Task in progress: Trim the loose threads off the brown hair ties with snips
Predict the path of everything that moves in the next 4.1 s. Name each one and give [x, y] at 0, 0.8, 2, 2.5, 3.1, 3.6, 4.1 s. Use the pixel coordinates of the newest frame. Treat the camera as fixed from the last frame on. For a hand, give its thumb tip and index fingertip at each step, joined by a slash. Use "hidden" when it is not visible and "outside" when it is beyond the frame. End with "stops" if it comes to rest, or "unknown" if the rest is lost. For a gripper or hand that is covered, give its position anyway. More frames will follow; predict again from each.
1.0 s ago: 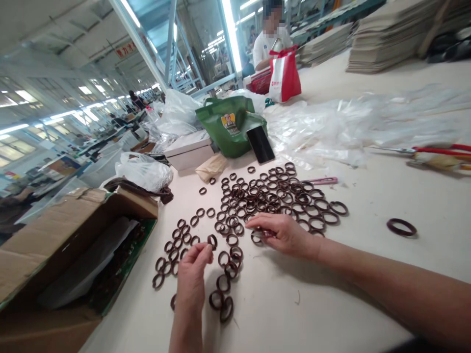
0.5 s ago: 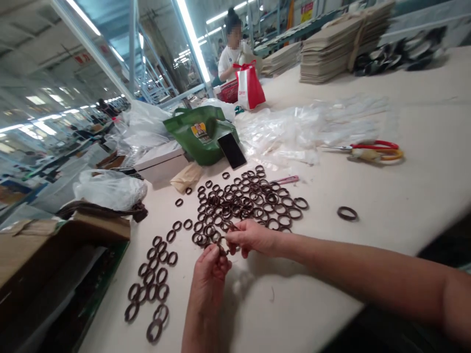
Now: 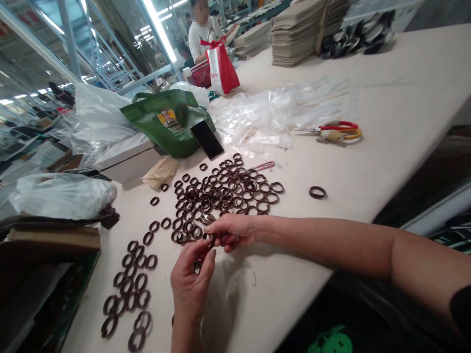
small metal thread snips: [213, 233] [204, 223] [206, 240] [206, 241] [202, 229] [211, 275] [216, 273]
brown hair tie: [208, 242] [196, 242] [195, 241] [197, 241] [189, 236] [139, 323] [141, 329]
left hand: [212, 250]/[207, 242] [195, 245]/[192, 249] [201, 248]/[195, 247] [203, 247]/[198, 247] [194, 241]/[187, 240] [129, 336]/[125, 324] [145, 335]/[143, 326]
right hand: [204, 232]/[212, 239] [200, 227]/[211, 235] [207, 244]/[217, 237] [208, 242]/[219, 239] [207, 231]/[218, 228] [210, 281]/[218, 270] [220, 271]/[215, 272]

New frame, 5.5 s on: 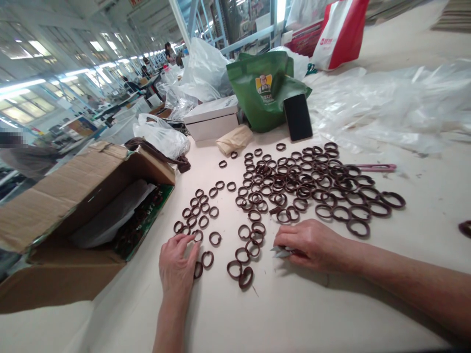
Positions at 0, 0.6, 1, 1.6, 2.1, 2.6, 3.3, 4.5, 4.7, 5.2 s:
small metal thread snips: [280, 252] [284, 230] [293, 221] [283, 223] [288, 222] [284, 227] [294, 234] [289, 241] stops
brown hair tie: [197, 236] [220, 224] [262, 223] [277, 233] [279, 236] [277, 243] [275, 244] [280, 251] [280, 251] [282, 254]
left hand: [197, 241]/[195, 239] [216, 227]/[214, 231] [262, 226]/[255, 230] [274, 229]/[264, 224] [279, 234]/[268, 234] [277, 237]/[268, 241] [276, 239]/[267, 244] [281, 245]/[272, 249] [280, 246]/[271, 249] [283, 247]/[274, 252]
right hand: [291, 251]/[281, 251] [280, 238]/[276, 239] [282, 229]/[275, 225] [283, 234]/[279, 232] [283, 234]/[275, 229] [283, 230]/[284, 229] [293, 237]/[298, 252] [294, 246]/[299, 251] [293, 248]/[296, 252] [295, 248]/[300, 247]

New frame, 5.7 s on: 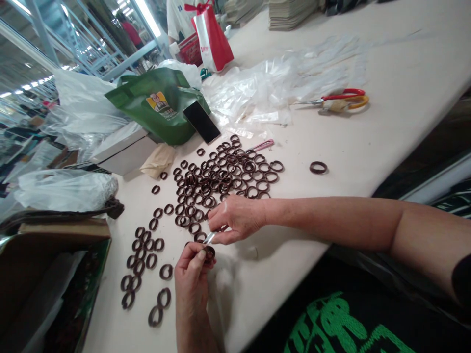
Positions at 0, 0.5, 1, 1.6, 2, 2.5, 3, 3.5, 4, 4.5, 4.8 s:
small metal thread snips: [212, 236] [212, 224] [214, 242] [214, 247] [215, 245] [215, 242] [214, 247] [210, 257] [211, 257] [208, 248] [208, 193]
brown hair tie: [208, 252] [200, 237] [123, 298] [131, 282] hidden hidden hidden hidden hidden hidden hidden
brown hair tie: hidden hidden hidden hidden hidden hidden [180, 175] [186, 197] [187, 196] [192, 194] [184, 202]
left hand: [205, 249]/[205, 255] [204, 237]/[202, 233] [135, 284]/[128, 276] [123, 275]/[129, 266] [128, 259]/[139, 253] [146, 207]/[155, 196] [174, 182]/[182, 168] [192, 193]/[190, 193] [194, 193]/[190, 194] [198, 193]/[198, 194] [194, 196]/[193, 198]
right hand: [214, 240]/[225, 235] [209, 231]/[219, 228] [212, 246]/[220, 242] [214, 250]/[220, 247] [216, 247]/[221, 244] [219, 250]/[224, 239] [211, 260]/[222, 240] [210, 270]/[221, 248] [210, 265]/[220, 247] [207, 256]/[216, 240] [205, 198]/[210, 207]

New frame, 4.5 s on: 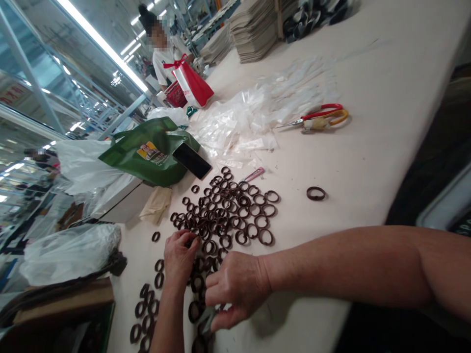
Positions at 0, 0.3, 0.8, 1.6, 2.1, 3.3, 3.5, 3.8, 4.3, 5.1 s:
small metal thread snips: [210, 319] [201, 246] [202, 265] [198, 262] [201, 283] [202, 281] [202, 282] [201, 273] [204, 275] [205, 282]
brown hair tie: [190, 240] [180, 258] [200, 285] [183, 293] [185, 295] [191, 291] [191, 292] [183, 296] [181, 293] [186, 295]
left hand: [196, 238]/[196, 238] [189, 248]/[189, 249] [204, 293]/[195, 288] [184, 298]/[182, 304] [192, 299]/[190, 303] [198, 295]/[195, 300] [198, 295]/[195, 299] [188, 300]/[185, 307] [181, 302]/[181, 307] [191, 300]/[188, 304]
right hand: [209, 332]/[219, 303] [197, 256]/[206, 262] [196, 283]/[204, 281] [197, 269]/[209, 277] [203, 293]/[217, 288] [203, 291]/[217, 279] [203, 290]/[217, 279] [202, 280]/[217, 274] [202, 285]/[217, 275] [203, 291]/[218, 278]

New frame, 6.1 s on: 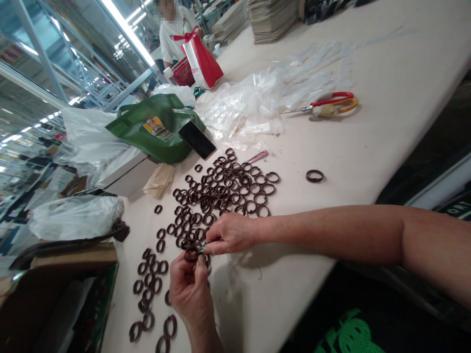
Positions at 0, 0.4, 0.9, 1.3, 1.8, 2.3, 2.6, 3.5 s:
small metal thread snips: [204, 247] [202, 249] [201, 250] [200, 250] [201, 246] [198, 226] [201, 229] [298, 147]
brown hair tie: [191, 255] [190, 257] [190, 257] [190, 258] [189, 257] [192, 254] [217, 246] [220, 287]
left hand: [200, 257]/[197, 267] [200, 257]/[197, 267] [199, 258]/[197, 269] [198, 258]/[196, 270] [196, 257]/[195, 268] [201, 259]/[197, 263] [211, 254]/[211, 263] unknown
right hand: [206, 251]/[215, 251] [205, 253]/[211, 254] [204, 254]/[211, 257] [202, 253]/[212, 258] [204, 252]/[210, 251] [199, 229]/[209, 241] [202, 233]/[217, 237] [291, 154]/[291, 148]

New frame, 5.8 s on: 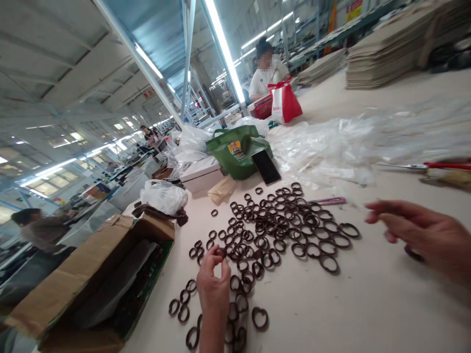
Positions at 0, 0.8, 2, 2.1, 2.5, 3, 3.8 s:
small metal thread snips: hidden [296, 245] [296, 245] [295, 245] [294, 245] [293, 251] [291, 259]
brown hair tie: [219, 254] [283, 249] [289, 263] [290, 261] [289, 265] [281, 264] [279, 269]
left hand: [223, 261]/[224, 266] [282, 260]/[276, 248] [285, 260]/[283, 260] [287, 260]/[285, 262] [285, 262]/[280, 263] [282, 264]/[275, 266] [285, 268]/[282, 269]

